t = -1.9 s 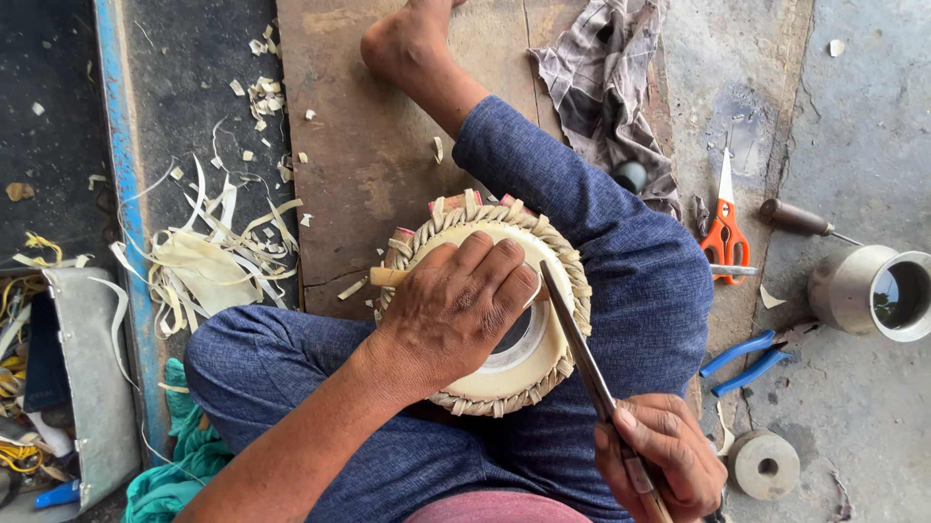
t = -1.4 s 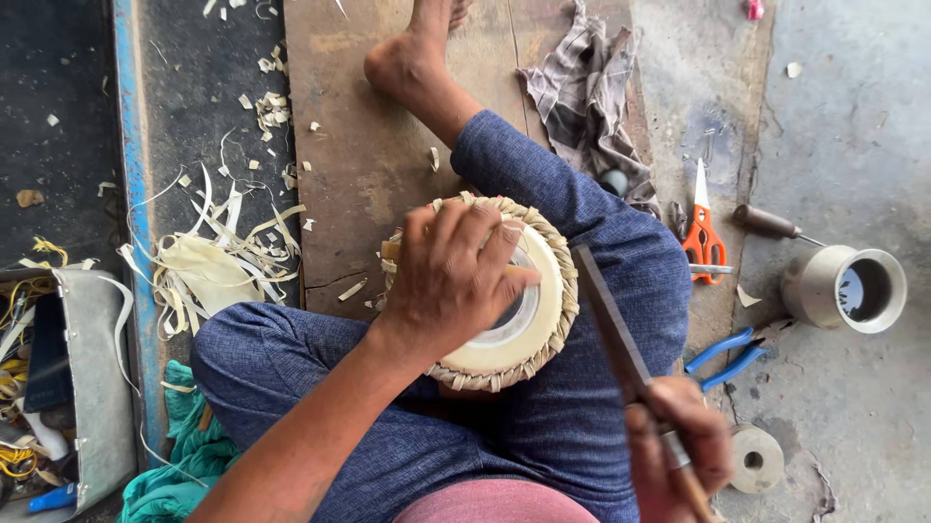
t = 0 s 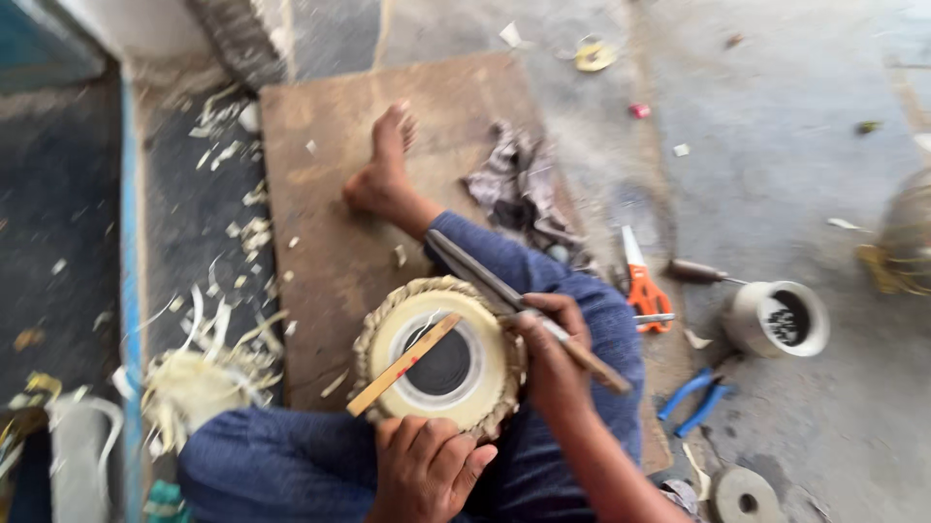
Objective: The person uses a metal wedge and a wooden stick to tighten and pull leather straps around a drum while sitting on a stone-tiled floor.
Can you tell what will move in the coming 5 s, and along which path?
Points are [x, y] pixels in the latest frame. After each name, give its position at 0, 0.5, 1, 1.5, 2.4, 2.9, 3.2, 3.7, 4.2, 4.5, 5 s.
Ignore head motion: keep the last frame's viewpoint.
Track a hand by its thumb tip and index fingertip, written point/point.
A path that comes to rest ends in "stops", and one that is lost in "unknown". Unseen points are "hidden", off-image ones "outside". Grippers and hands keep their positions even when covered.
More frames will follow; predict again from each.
long metal blade with wooden handle: [527, 311] [578, 369] [563, 355] [571, 368] [569, 382] [580, 344] [572, 350] [567, 349] [569, 370] [566, 370] [568, 395]
left hand: [493, 449]/[471, 442] [445, 358]/[412, 338] [454, 344]/[432, 328] [443, 345]/[434, 327] [443, 339]/[439, 321] [445, 341]/[438, 310] [449, 346]/[447, 314] [445, 347]/[436, 324] [443, 340]/[439, 324] [443, 338]/[437, 322] [450, 340]/[442, 316]
right hand: [525, 326]/[529, 307] [560, 381]/[573, 349] [549, 369]/[553, 342] [558, 370]/[562, 351] [563, 389]/[569, 367] [571, 352]/[580, 332] [562, 359]/[569, 336] [558, 360]/[559, 334] [564, 380]/[570, 359] [560, 375]/[564, 358] [564, 403]/[570, 384]

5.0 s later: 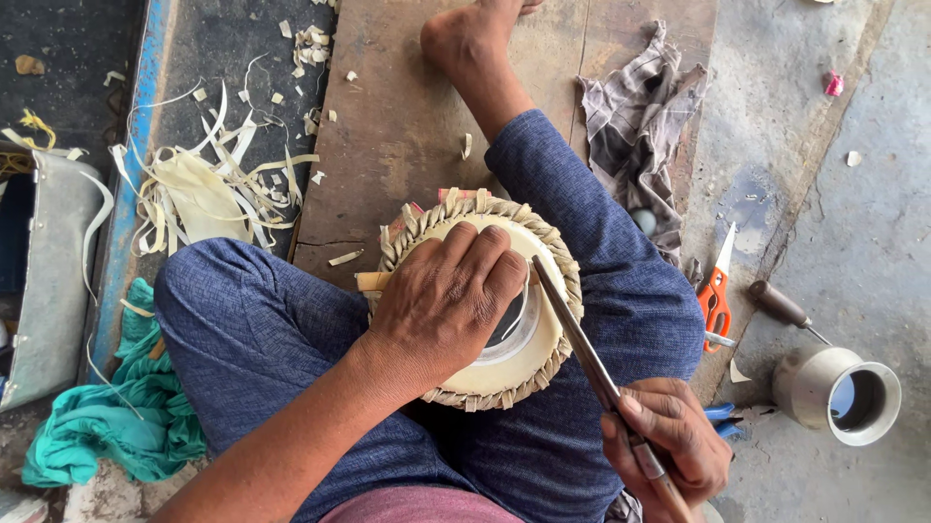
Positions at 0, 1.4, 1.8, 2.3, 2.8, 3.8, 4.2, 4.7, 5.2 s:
tabla drum with braided leather rim: [479, 302] [480, 299] [481, 298] [474, 296] [500, 286] [486, 304] stops
long metal blade with wooden handle: [615, 404] [591, 429] [642, 445] [681, 471] [631, 292] [644, 373] [638, 365] [638, 392] [630, 406]
flat wooden stick: [444, 280] [457, 270] [467, 267] [460, 274] [460, 274] [453, 296] [448, 290] [448, 282] [451, 279]
left hand: [509, 289]/[513, 258] [516, 293]/[531, 265] [545, 301]/[523, 233] [502, 360]/[522, 343] [515, 405]/[490, 373] [503, 291]/[497, 258] [505, 288]/[505, 259] [510, 285]/[511, 260] [510, 291]/[520, 260]
right hand: [605, 408]/[627, 396] [579, 432]/[606, 431] [623, 459]/[650, 454] [678, 475]/[693, 462] [645, 301]/[647, 281] [614, 370]/[644, 353] [614, 364]/[638, 348] [617, 390]/[640, 378] [613, 407]/[639, 395]

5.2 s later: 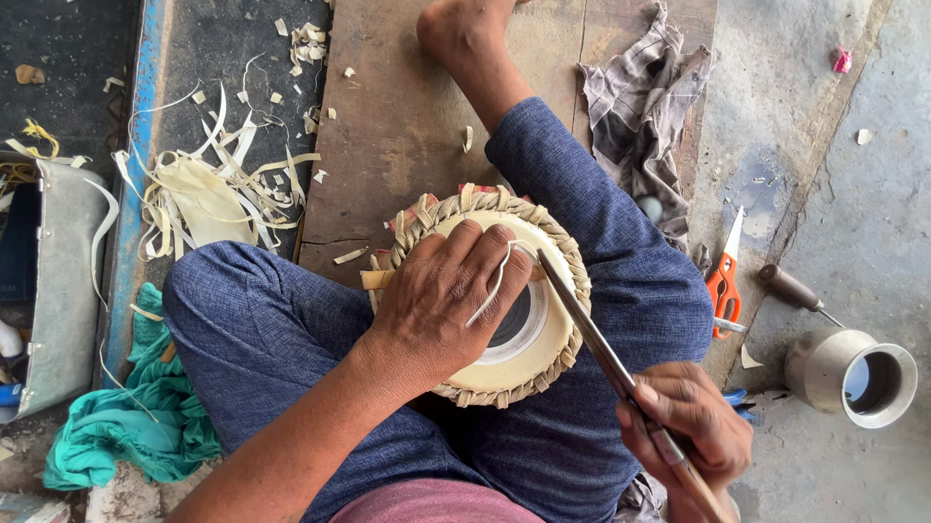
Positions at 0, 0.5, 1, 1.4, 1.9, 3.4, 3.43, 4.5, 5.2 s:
tabla drum with braided leather rim: [484, 298] [480, 296] [481, 295] [481, 291] [480, 290] [477, 277] [479, 279] [507, 294] [483, 298]
long metal blade with wooden handle: [633, 395] [621, 398] [613, 403] [607, 414] [596, 423] [695, 480] [693, 481] [674, 298] [645, 379]
flat wooden stick: [448, 276] [449, 275] [451, 273] [454, 270] [456, 266] [447, 236] [449, 237] [480, 274] [448, 292]
left hand: [508, 285]/[517, 253] [511, 284]/[515, 253] [512, 284]/[521, 251] [518, 283]/[521, 250] [515, 292]/[531, 258] [523, 300]/[525, 300] [520, 305]/[523, 304] [359, 258]/[362, 232] [502, 286]/[487, 266]
right hand: [616, 397]/[641, 384] [607, 391]/[628, 384] [601, 398]/[624, 393] [596, 409]/[620, 406] [586, 420]/[611, 422] [676, 467]/[708, 466] [674, 467]/[707, 465] [677, 302]/[686, 287] [612, 377]/[647, 353]

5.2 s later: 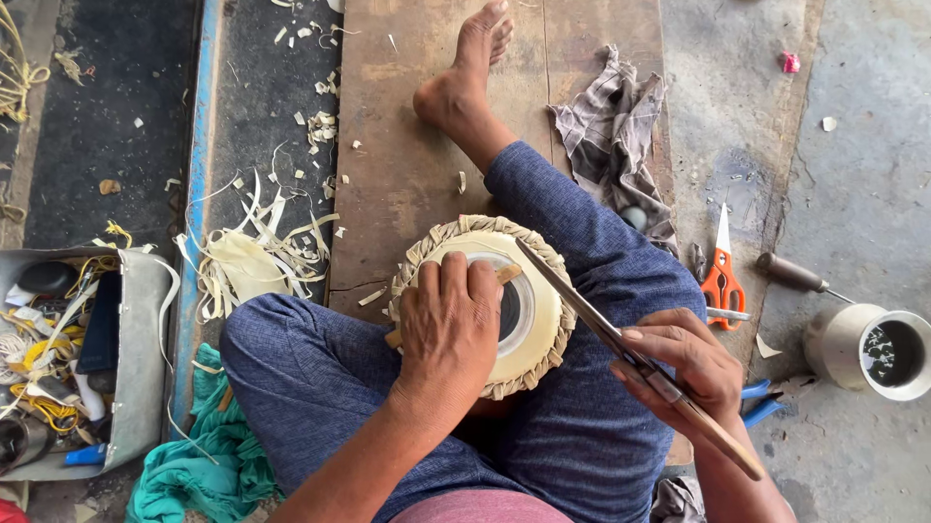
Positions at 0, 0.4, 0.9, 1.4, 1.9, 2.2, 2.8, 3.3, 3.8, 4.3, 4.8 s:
long metal blade with wooden handle: [637, 359] [624, 341] [622, 366] [619, 371] [616, 384] [633, 367] [626, 367] [622, 361] [615, 390] [605, 406] [601, 411]
flat wooden stick: [454, 305] [446, 304] [447, 299] [448, 293] [449, 292] [447, 291] [445, 293] [445, 296] [446, 287] stops
left hand: [497, 291]/[481, 275] [509, 285]/[496, 270] [504, 288]/[500, 271] [507, 292]/[506, 269] [513, 290]/[509, 268] [508, 291]/[508, 260] [507, 294]/[508, 271] [503, 296]/[503, 269] [509, 293]/[508, 269] [511, 300]/[516, 274] [517, 297]/[522, 273]
right hand: [610, 363]/[633, 333] [602, 348]/[616, 319] [607, 372]/[622, 349] [605, 372]/[617, 353] [605, 379]/[619, 362] [617, 369]/[636, 355] [608, 368]/[626, 349] [605, 364]/[618, 342] [602, 386]/[616, 372] [592, 407]/[609, 395] [588, 407]/[604, 398]

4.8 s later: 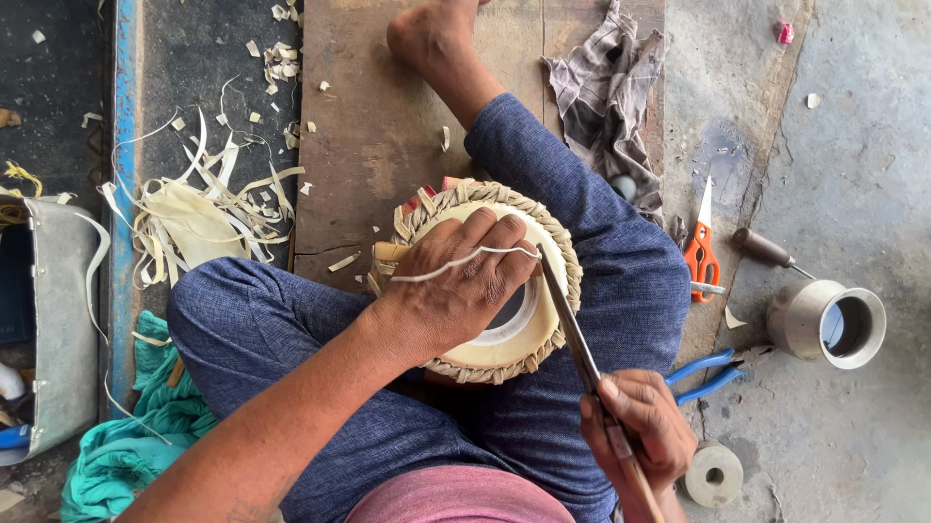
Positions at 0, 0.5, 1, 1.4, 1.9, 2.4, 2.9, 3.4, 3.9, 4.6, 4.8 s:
tabla drum with braided leather rim: [480, 282] [479, 282] [480, 287] [473, 307] [478, 296] [475, 288] [467, 298] [472, 295] [474, 291] stops
long metal blade with wooden handle: [599, 395] [592, 402] [581, 416] [642, 428] [646, 374] [603, 244] [650, 344] [619, 332] [613, 335] stops
flat wooden stick: [454, 261] [457, 261] [460, 264] [457, 283] [439, 297] [439, 297] [439, 297] [446, 286] [443, 279] [435, 274] [436, 274]
left hand: [517, 276]/[526, 251] [516, 282]/[533, 251] [515, 277]/[533, 252] [548, 293]/[529, 241] [423, 318]/[394, 273] [463, 361]/[390, 296] [483, 344]/[470, 310] [500, 273]/[489, 250] [493, 269]/[491, 255] [496, 266]/[492, 246] [496, 268]/[495, 244]
right hand: [584, 391]/[605, 384] [577, 396]/[600, 389] [564, 412]/[589, 411] [622, 431]/[652, 428] [640, 384]/[658, 361] [600, 251]/[607, 229] [621, 352]/[651, 327] [591, 341]/[615, 313] [592, 341]/[612, 317] stops

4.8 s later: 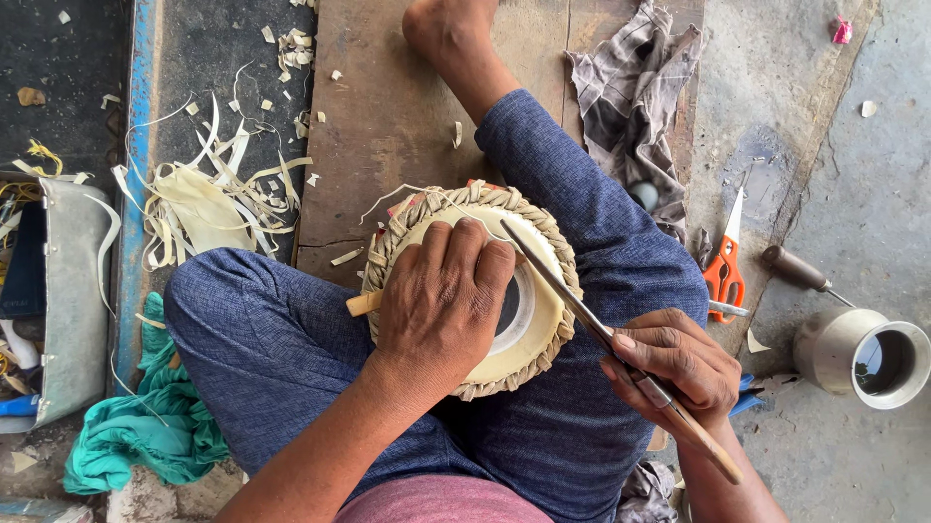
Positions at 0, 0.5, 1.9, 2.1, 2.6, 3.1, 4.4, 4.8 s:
long metal blade with wooden handle: [618, 350] [620, 351] [607, 362] [614, 380] [648, 354] [632, 344] [606, 373] [600, 402]
flat wooden stick: [431, 282] [430, 279] [425, 273] [427, 271] [431, 280] [437, 279] [435, 265] [437, 256]
left hand: [501, 274]/[500, 249] [501, 276]/[502, 249] [504, 273]/[505, 244] [505, 272]/[506, 246] [502, 267]/[501, 244] [510, 265]/[501, 245] [511, 265]/[515, 239] [517, 265]/[522, 231]
right hand: [600, 356]/[621, 338] [600, 357]/[622, 342] [595, 366]/[614, 352] [599, 381]/[621, 368] [628, 355]/[655, 342] [615, 347]/[633, 328] [591, 369]/[615, 361] [589, 397]/[612, 394]

